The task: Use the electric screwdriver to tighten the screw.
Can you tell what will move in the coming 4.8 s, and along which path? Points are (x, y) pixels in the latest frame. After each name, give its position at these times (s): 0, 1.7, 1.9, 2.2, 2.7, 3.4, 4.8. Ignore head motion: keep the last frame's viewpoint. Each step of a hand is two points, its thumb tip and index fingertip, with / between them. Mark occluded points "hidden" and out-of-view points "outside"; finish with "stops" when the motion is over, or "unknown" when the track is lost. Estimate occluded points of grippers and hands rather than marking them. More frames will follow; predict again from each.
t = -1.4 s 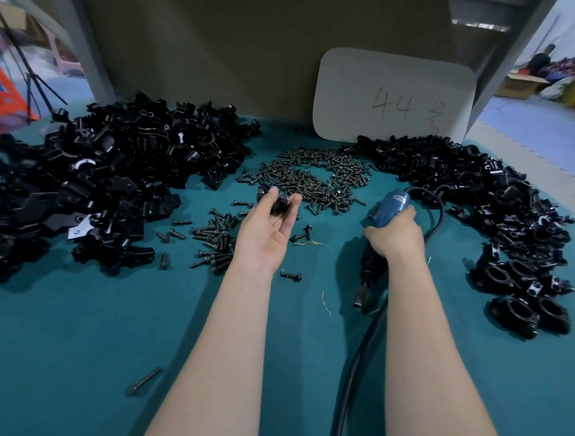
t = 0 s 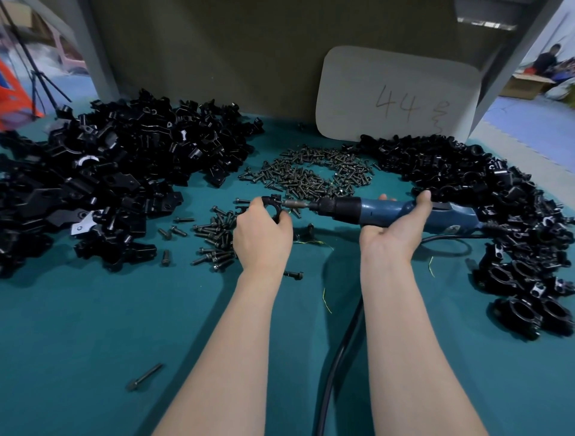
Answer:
blue electric screwdriver: (386, 213) hidden (388, 207) (387, 204) (389, 197) (399, 191) (387, 182)
black ring clamp assembly: (270, 207) (272, 207) (272, 207) (272, 207) (270, 209) (263, 199) (253, 200)
left hand: (278, 208)/(270, 207) (277, 208)/(266, 210) (277, 208)/(265, 210) (277, 209)/(265, 213) (281, 211)/(268, 215) (259, 185)/(268, 194) (259, 186)/(260, 197)

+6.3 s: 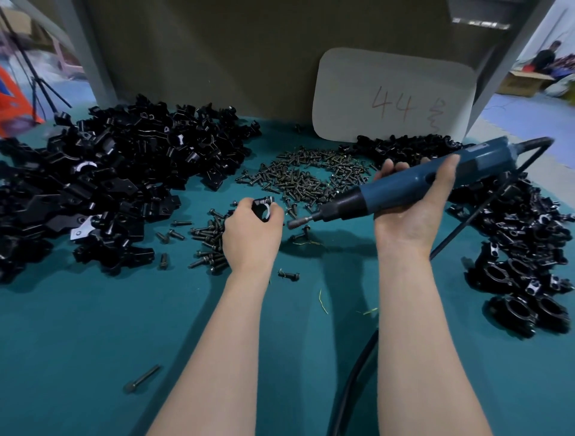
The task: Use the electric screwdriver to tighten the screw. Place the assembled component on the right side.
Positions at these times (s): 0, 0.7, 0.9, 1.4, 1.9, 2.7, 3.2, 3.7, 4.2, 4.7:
blue electric screwdriver: (402, 189) (380, 234) (384, 230) stops
black ring clamp assembly: (261, 209) (335, 205) (398, 205) (434, 241) (471, 278) stops
black clamp half with mounting tab: hidden hidden hidden hidden hidden (251, 161) (394, 187) (450, 193) (438, 188) (437, 187)
left hand: (271, 199)/(262, 203) (343, 208)/(339, 182) (401, 207)/(407, 185) (465, 268)/(475, 273) (280, 170)/(283, 161) (206, 172)/(203, 157) (404, 171)/(389, 174) (461, 185)/(452, 181) (445, 174)/(448, 187) (428, 176)/(433, 163)
right hand: (442, 154)/(415, 159) (372, 212)/(392, 202) (426, 197)/(415, 199) (503, 241)/(501, 224) (320, 179)/(309, 171) (248, 156)/(252, 150) (400, 195)/(411, 189) (468, 209)/(478, 193) (457, 217)/(468, 218) (452, 209)/(453, 218)

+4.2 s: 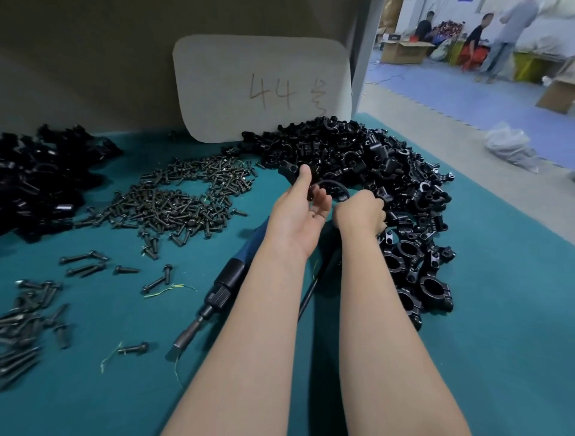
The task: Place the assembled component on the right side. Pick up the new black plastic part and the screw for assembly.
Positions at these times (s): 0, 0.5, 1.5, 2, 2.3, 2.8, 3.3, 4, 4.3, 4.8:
black clamp half with mounting tab: (305, 184) (304, 183) (297, 191) (286, 186) (178, 200) (84, 250) (110, 243) (125, 246) (117, 256) (124, 239)
black curved clamp half: hidden hidden hidden (350, 183) (237, 187) (149, 233) (164, 220) (163, 226) (149, 222) (132, 214)
left hand: (309, 168)/(316, 181) (290, 173)/(295, 157) (293, 189)/(302, 181) (292, 184)/(292, 180) (199, 192)/(184, 188) (96, 240)/(90, 236) (77, 232)/(111, 217) (98, 235)/(101, 211) (75, 231)/(124, 236) (101, 232)/(127, 224)
right hand: (345, 204)/(357, 202) (337, 198)/(342, 206) (328, 210)/(338, 210) (349, 175)/(344, 166) (231, 187)/(252, 173) (151, 230)/(143, 219) (167, 221)/(167, 216) (167, 225)/(172, 218) (155, 224)/(158, 216) (136, 224)/(140, 214)

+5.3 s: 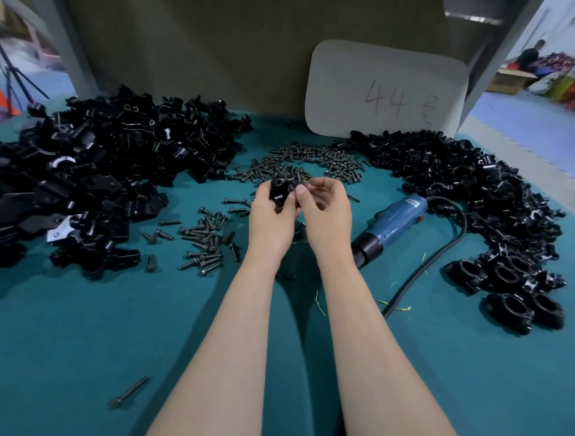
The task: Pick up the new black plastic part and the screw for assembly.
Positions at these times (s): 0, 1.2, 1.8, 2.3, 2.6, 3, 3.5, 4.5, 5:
black clamp half with mounting tab: (279, 193) (276, 191) (253, 187) (265, 193) (268, 193) (270, 194) (272, 200) stops
black curved clamp half: (293, 186) (291, 188) (261, 193) (271, 187) (280, 189) (281, 191) (281, 196) (285, 198) (286, 198)
dark metal screw: hidden hidden (301, 228) (307, 187) (293, 186) stops
left hand: (289, 192)/(289, 183) (294, 196)/(287, 176) (257, 180)/(262, 180) (279, 185)/(280, 185) (285, 192)/(277, 177) (283, 193)/(276, 176) (287, 201)/(269, 190) (291, 196)/(268, 177) (292, 196)/(273, 179)
right hand: (299, 186)/(308, 181) (288, 191)/(299, 177) (300, 225)/(297, 215) (311, 184)/(307, 182) (295, 188)/(299, 183) (294, 191)/(294, 189) (289, 190)/(287, 183) (298, 183)/(297, 183) (297, 187)/(298, 183)

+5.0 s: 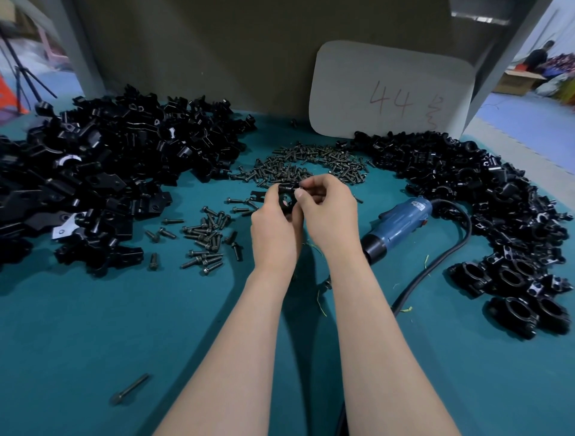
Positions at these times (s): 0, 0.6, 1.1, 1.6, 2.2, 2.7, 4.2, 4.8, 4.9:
black clamp half with mounting tab: (278, 199) (272, 196) (267, 195) (262, 194) (262, 191) (267, 193) (267, 198) stops
black curved clamp half: (288, 198) (282, 193) (275, 196) (275, 196) (276, 196) (277, 189) (275, 195) stops
dark metal screw: hidden hidden (297, 230) (311, 192) (288, 192) (296, 197) stops
left hand: (295, 196)/(276, 179) (289, 189)/(285, 185) (273, 186)/(278, 188) (271, 181)/(273, 188) (272, 180)/(276, 184) (287, 183)/(279, 176) (285, 184)/(286, 193) (286, 187)/(287, 191) (287, 190)/(287, 192)
right hand: (300, 187)/(301, 183) (306, 174)/(304, 185) (299, 231)/(297, 225) (307, 192)/(303, 187) (289, 188)/(292, 190) (295, 194)/(294, 205) (291, 192)/(294, 211) (295, 201)/(294, 214) (293, 199)/(297, 219)

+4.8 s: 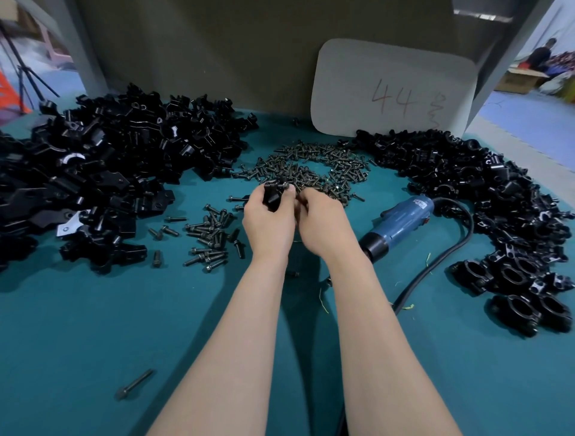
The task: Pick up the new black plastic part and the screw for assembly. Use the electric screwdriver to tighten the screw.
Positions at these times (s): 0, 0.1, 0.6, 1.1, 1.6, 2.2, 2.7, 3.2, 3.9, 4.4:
blue electric screwdriver: (388, 231) (388, 231) (382, 234) (404, 199) (402, 201) (402, 212) (400, 208) (401, 204) (395, 205) (396, 201)
dark metal screw: (298, 197) (298, 198) (295, 197) (293, 196) (291, 195) (293, 201) (290, 195) (290, 195) (286, 194) (285, 193)
left hand: (288, 185)/(289, 189) (290, 188)/(289, 190) (275, 179)/(277, 184) (277, 185)/(277, 192) (285, 195)/(276, 197) (287, 201)/(275, 193) (286, 200)/(277, 200) stops
right hand: (297, 199)/(297, 211) (295, 197)/(300, 217) (368, 208)/(409, 200) (397, 187)/(405, 194) (444, 169)/(420, 179) (434, 179)/(417, 196) (431, 178)/(416, 191) (425, 178)/(418, 191) (419, 179)/(411, 190) (421, 174)/(409, 185)

